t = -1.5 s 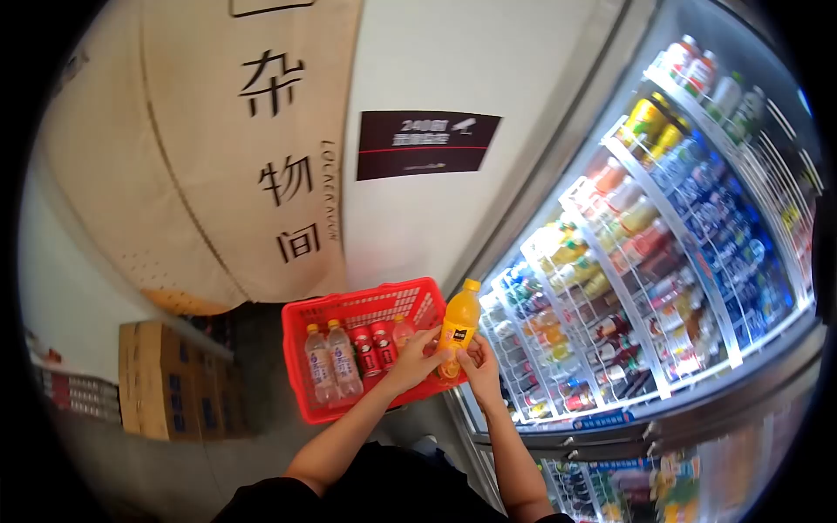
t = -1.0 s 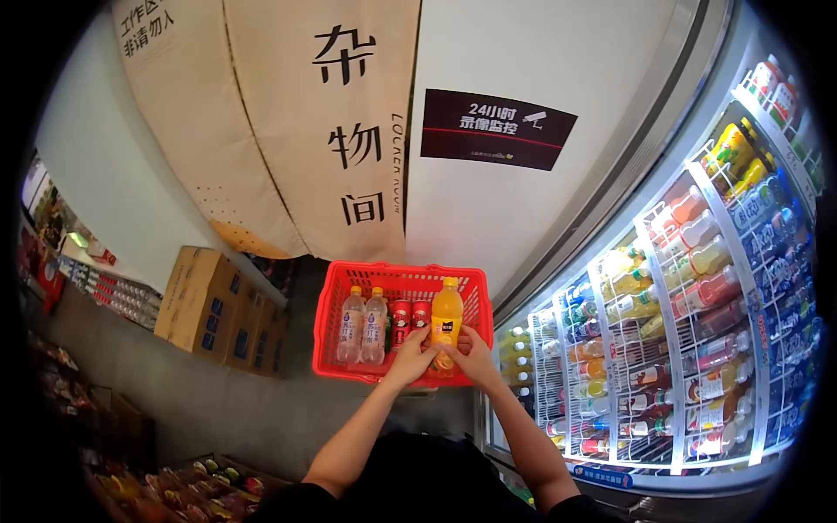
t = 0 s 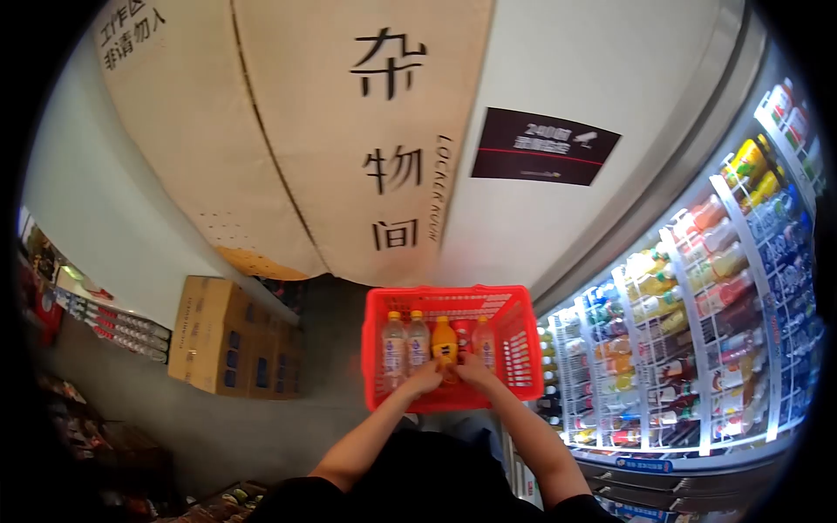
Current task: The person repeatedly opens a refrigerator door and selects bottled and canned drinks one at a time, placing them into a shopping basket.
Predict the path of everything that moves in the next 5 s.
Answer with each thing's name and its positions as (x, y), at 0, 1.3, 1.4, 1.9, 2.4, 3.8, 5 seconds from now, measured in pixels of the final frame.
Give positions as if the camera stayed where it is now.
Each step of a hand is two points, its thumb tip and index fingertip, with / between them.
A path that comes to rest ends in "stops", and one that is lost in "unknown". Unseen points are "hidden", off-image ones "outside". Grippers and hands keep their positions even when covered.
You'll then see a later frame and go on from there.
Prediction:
left hand: (443, 368)/(442, 364) (606, 421)/(614, 409) (620, 452)/(628, 442) (637, 522)/(644, 514) (639, 491)/(646, 482) (578, 503)/(583, 505) outside
right hand: (448, 366)/(455, 358) (628, 447)/(628, 432) (644, 479)/(645, 466) outside (670, 506)/(658, 502) outside unknown

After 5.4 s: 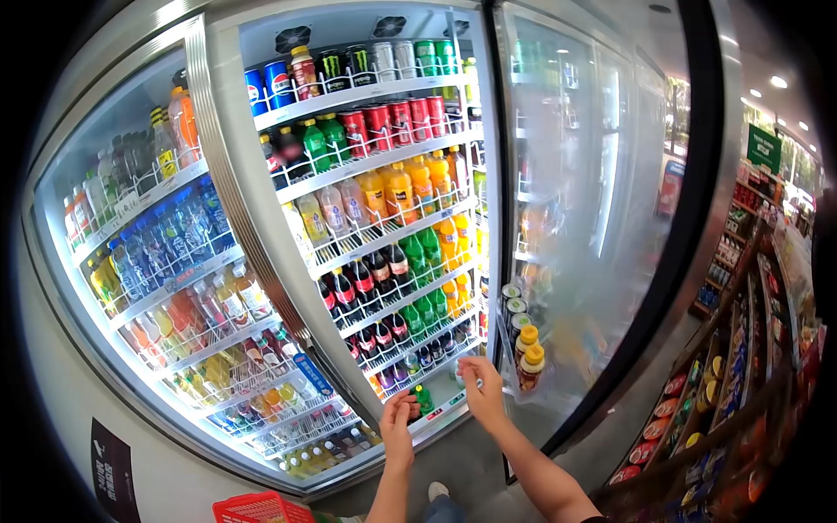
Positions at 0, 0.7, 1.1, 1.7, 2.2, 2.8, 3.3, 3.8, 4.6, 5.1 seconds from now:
orange juice bottle with black label: (399, 194) (399, 194) (399, 194) (401, 194) (407, 183) (407, 202) (403, 219) (420, 253) (369, 330) (320, 411)
left hand: (406, 403)/(408, 392) (376, 247)/(381, 240) (378, 189)/(384, 187) (380, 186)/(392, 189) (396, 187)/(396, 179) (400, 206)/(397, 192) (393, 217)/(395, 210) (412, 261)/(414, 252) (365, 345)/(358, 332) (322, 427)/(310, 415)
right hand: (469, 368)/(464, 363) (442, 247)/(435, 243) (415, 201)/(413, 200) (412, 189)/(411, 197) (420, 188)/(414, 185) (419, 207)/(422, 200) (406, 234)/(419, 214) (421, 265)/(435, 246) (381, 346)/(380, 317) (337, 423)/(325, 393)

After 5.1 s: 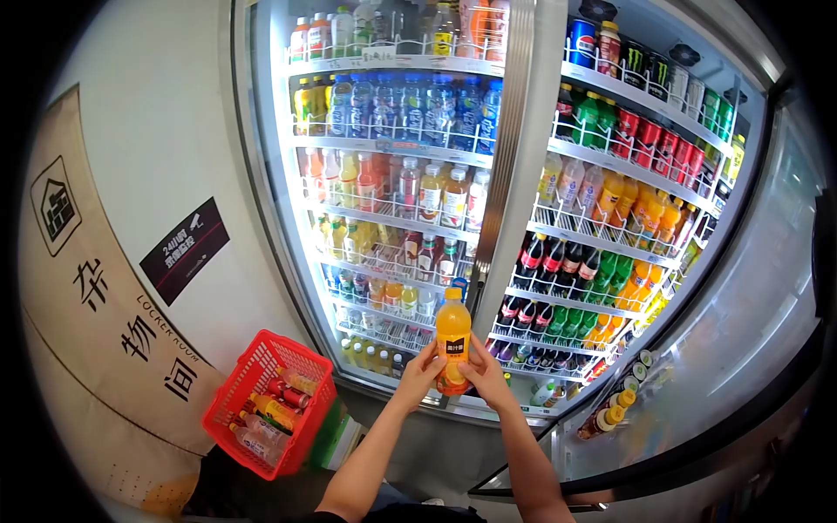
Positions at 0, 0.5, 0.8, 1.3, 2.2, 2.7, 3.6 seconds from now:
orange juice bottle with black label: (452, 343) (383, 340) (346, 324) (283, 324) (278, 387) (281, 392) (267, 386)
left hand: (443, 357)/(438, 338) (377, 354)/(375, 339) (342, 338)/(343, 327) (282, 337)/(283, 329) (285, 396)/(281, 397) (291, 401)/(285, 399) (263, 393)/(261, 389)
right hand: (460, 364)/(469, 332) (394, 358)/(398, 328) (357, 339)/(361, 312) (295, 336)/(297, 314) (288, 392)/(280, 387) (290, 394)/(284, 389) (276, 368)/(271, 362)

